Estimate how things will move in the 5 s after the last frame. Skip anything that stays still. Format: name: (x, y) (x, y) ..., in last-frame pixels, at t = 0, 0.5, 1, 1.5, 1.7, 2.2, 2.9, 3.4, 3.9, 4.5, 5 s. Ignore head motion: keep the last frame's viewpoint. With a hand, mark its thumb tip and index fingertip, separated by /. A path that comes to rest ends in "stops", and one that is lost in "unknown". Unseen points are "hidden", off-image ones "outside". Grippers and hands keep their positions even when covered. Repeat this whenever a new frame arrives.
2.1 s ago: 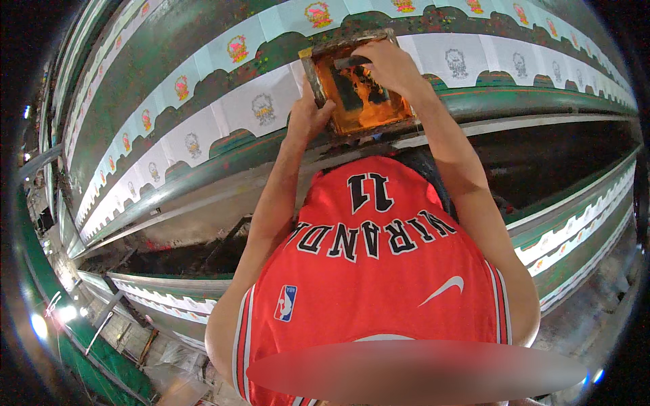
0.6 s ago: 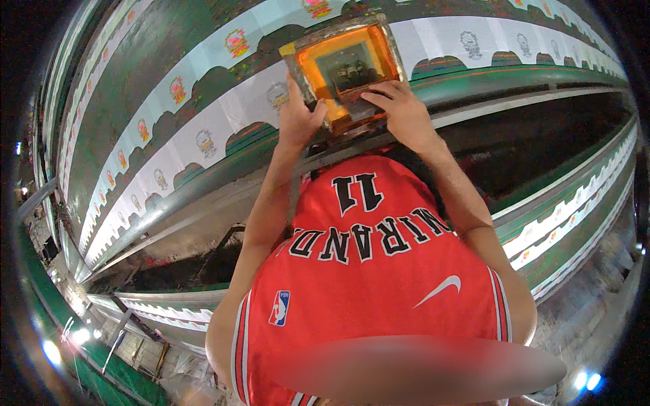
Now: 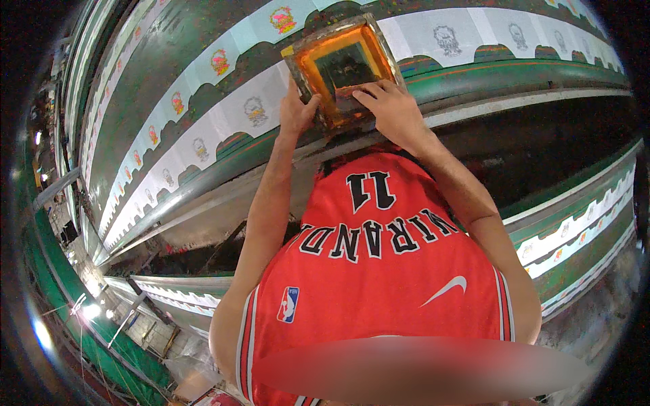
square screen printing frame with orange ink: (344, 75) (347, 75) (351, 73) (345, 76) (344, 75) (399, 54) (411, 50) (420, 53) (433, 51) (438, 53) (476, 44)
small brown squeegee: (353, 93) (334, 55) (346, 72) (360, 89) (359, 95) (418, 75) (423, 65) (412, 23) (445, 62) (453, 72) (491, 64)
left hand: (319, 96)/(290, 69) (317, 96)/(291, 69) (324, 93)/(293, 69) (326, 94)/(294, 73) (322, 92)/(296, 74) (373, 71)/(333, 41) (388, 62)/(363, 31) (394, 62)/(365, 30) (409, 64)/(372, 34) (412, 66)/(375, 37) (452, 55)/(419, 18)
right hand: (377, 108)/(359, 93) (348, 57)/(335, 51) (376, 71)/(349, 63) (381, 94)/(364, 79) (386, 105)/(363, 89) (446, 94)/(426, 73) (442, 79)/(431, 63) (427, 25)/(410, 14) (466, 65)/(446, 53) (480, 82)/(460, 65) (512, 78)/(497, 59)

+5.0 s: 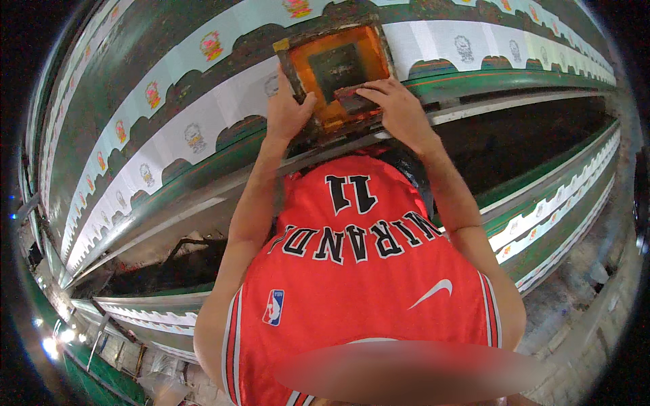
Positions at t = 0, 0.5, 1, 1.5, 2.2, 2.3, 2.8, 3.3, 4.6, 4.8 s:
square screen printing frame with orange ink: (337, 76) (366, 67) (354, 73) (365, 70) (370, 76) (370, 75) (404, 61) (414, 60) (440, 66) (438, 64)
small brown squeegee: (354, 95) (383, 88) (354, 46) (371, 98) (384, 83) (385, 92) (420, 81) (437, 73) (448, 42) (448, 60)
left hand: (312, 92)/(276, 60) (336, 83)/(304, 54) (325, 86)/(298, 59) (333, 75)/(304, 57) (342, 81)/(308, 64) (340, 86)/(305, 66) (377, 76)/(346, 43) (396, 71)/(369, 42) (416, 74)/(386, 45) (416, 73)/(386, 45)
right hand: (383, 106)/(360, 89) (406, 101)/(388, 83) (371, 52)/(355, 39) (396, 99)/(373, 92) (408, 92)/(390, 76) (412, 103)/(392, 86) (443, 97)/(428, 79) (451, 91)/(444, 70) (463, 45)/(450, 35) (466, 67)/(454, 54)

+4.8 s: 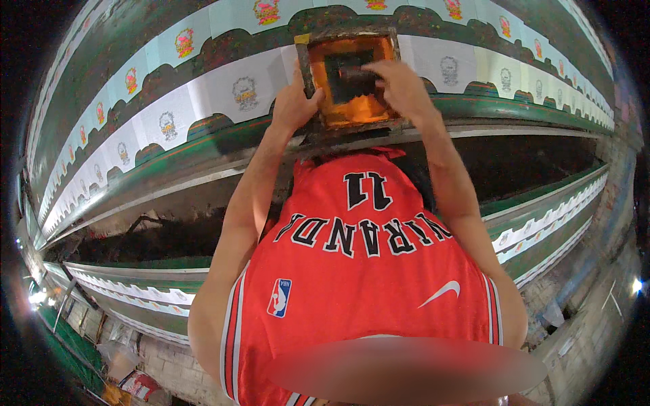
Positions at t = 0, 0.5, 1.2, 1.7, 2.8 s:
square screen printing frame with orange ink: (351, 78) (376, 71) (412, 67) (417, 71) (430, 73)
small brown squeegee: (359, 74) (387, 91) (427, 87) (422, 45) (436, 91)
left hand: (320, 89)/(292, 58) (342, 82)/(318, 46) (391, 76)/(373, 50) (391, 75)/(369, 42) (400, 80)/(371, 51)
right hand: (383, 82)/(367, 66) (407, 110)/(393, 89) (440, 104)/(432, 86) (438, 54)/(427, 40) (456, 103)/(443, 86)

